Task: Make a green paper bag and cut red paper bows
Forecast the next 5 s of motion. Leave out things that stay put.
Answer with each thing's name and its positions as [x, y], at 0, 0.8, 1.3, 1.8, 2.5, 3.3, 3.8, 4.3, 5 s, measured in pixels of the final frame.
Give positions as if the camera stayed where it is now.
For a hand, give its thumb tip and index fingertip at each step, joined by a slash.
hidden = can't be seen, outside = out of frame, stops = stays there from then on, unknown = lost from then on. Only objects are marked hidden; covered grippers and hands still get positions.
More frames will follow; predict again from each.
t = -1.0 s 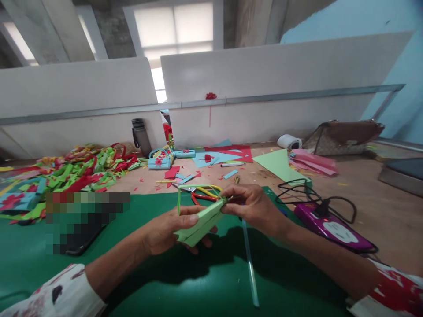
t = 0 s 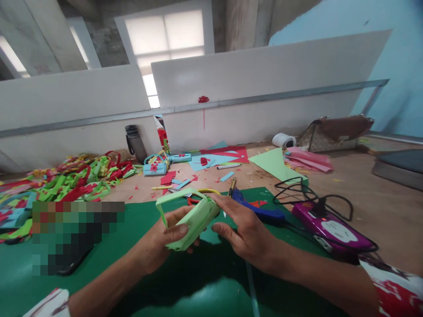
green paper bag: [193, 223] [189, 224] [188, 225] [190, 228] [190, 231] [206, 219] [210, 204] [210, 212] [209, 216]
left hand: [190, 226]/[203, 212] [195, 237]/[202, 211] [195, 237]/[201, 207] [197, 241]/[204, 211] [196, 245]/[204, 217] [211, 239]/[210, 208] [185, 212]/[195, 200] [192, 223]/[198, 208] [195, 222]/[201, 212]
right hand: [214, 223]/[206, 198] [221, 220]/[216, 199] [223, 224]/[214, 212] [224, 225]/[214, 220] [220, 206]/[218, 200] [213, 210]/[210, 199] [223, 187]/[216, 190] [219, 193]/[214, 195] [217, 195]/[213, 200]

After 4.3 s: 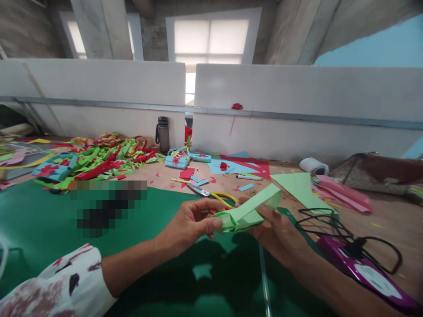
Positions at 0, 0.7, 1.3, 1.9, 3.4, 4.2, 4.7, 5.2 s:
green paper bag: [241, 217] [239, 221] [241, 215] [241, 215] [230, 208] [223, 211] stops
left hand: [225, 223]/[227, 210] [227, 222]/[229, 215] [222, 218]/[227, 215] [220, 216]/[228, 212] [218, 200]/[225, 201] [223, 206]/[229, 206] unknown
right hand: [254, 201]/[245, 202] [250, 203]/[244, 206] [253, 200]/[250, 205] [252, 201]/[249, 206] [242, 207]/[247, 190] [233, 223]/[225, 223] [233, 226]/[224, 226] [239, 222]/[231, 214]

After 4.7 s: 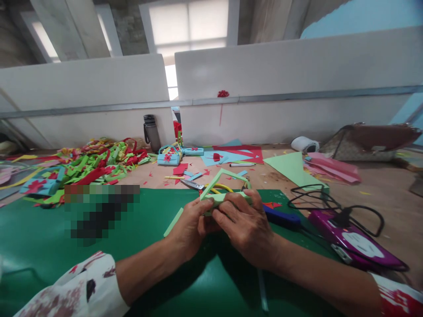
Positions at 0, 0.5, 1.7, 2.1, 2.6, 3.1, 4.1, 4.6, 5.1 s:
green paper bag: [217, 201] [215, 199] [217, 207] [220, 208] [224, 207] [223, 211] [212, 203] stops
right hand: [222, 214]/[215, 216] [228, 210]/[220, 203] [228, 208]/[218, 192] [225, 220]/[221, 192] [227, 210]/[226, 192] [221, 215]/[220, 198] [241, 197]/[239, 198] [234, 208]/[234, 214] [231, 209]/[232, 211]

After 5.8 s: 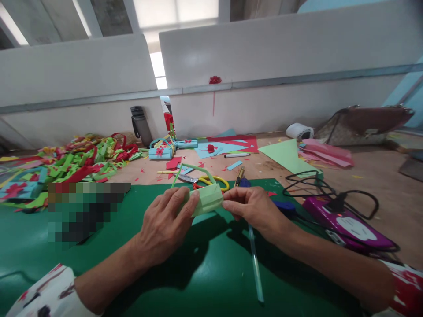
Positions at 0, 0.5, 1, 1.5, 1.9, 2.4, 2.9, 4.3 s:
green paper bag: [206, 199] [205, 194] [206, 188] [202, 190] [203, 192] [205, 191] [211, 196] [203, 214]
left hand: [190, 212]/[198, 196] [170, 203]/[169, 198] [185, 206]/[180, 209] [184, 202]/[179, 209] [184, 203]/[177, 213] [180, 200]/[172, 192] [198, 207]/[202, 184] [195, 232]/[202, 216]
right hand: [223, 204]/[224, 207] [229, 193]/[233, 203] [230, 190]/[233, 200] [226, 193]/[229, 200] [228, 194]/[232, 204] [229, 194]/[232, 202] [225, 200]/[229, 209] [219, 221]/[207, 210]

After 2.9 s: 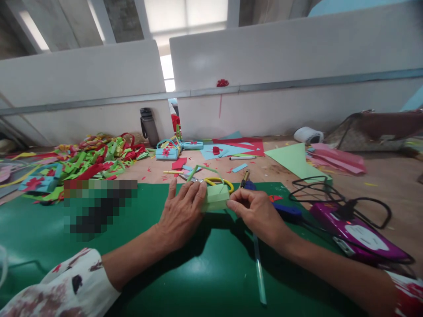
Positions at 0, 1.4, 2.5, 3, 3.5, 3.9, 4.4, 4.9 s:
green paper bag: [215, 197] [207, 214] [209, 214] [200, 214] [201, 215] [200, 216] [202, 213] [204, 214]
left hand: [202, 207]/[207, 185] [199, 231]/[206, 216] [201, 228]/[207, 218] [186, 213]/[191, 195] [193, 210]/[201, 207] [194, 210]/[203, 208] [196, 213]/[206, 206] [198, 216]/[206, 213]
right hand: [229, 202]/[233, 210] [223, 222]/[212, 210] [219, 218]/[215, 217] [222, 216]/[215, 217] [221, 218]/[215, 218] [220, 221]/[211, 218] [222, 224]/[211, 220] [223, 224]/[212, 220]

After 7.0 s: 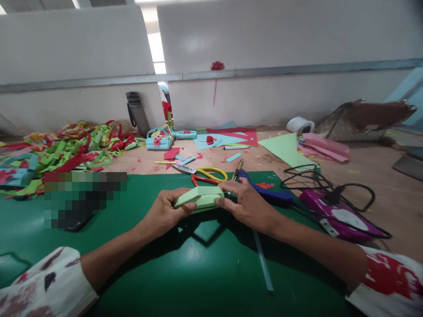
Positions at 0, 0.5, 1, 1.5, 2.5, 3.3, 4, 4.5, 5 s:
green paper bag: [202, 199] [201, 201] [200, 200] [192, 199] [209, 199] [173, 176] [167, 175] stops
red paper square: [171, 155] [171, 155] [171, 155] [171, 155] [171, 155] [171, 155] [171, 155] [171, 155] [182, 158]
left hand: [197, 204]/[203, 196] [192, 198]/[202, 197] [191, 194]/[199, 194] [185, 187]/[191, 185] [194, 208]/[202, 189] [164, 186]/[166, 168] [212, 189]/[212, 167] [203, 175]/[203, 162] [202, 174]/[204, 167]
right hand: [217, 198]/[221, 203] [218, 200]/[217, 201] [219, 193]/[215, 179] [211, 217]/[207, 195] [210, 204]/[207, 182] [220, 199]/[212, 178] [216, 169]/[210, 168] [185, 157]/[183, 153] unknown

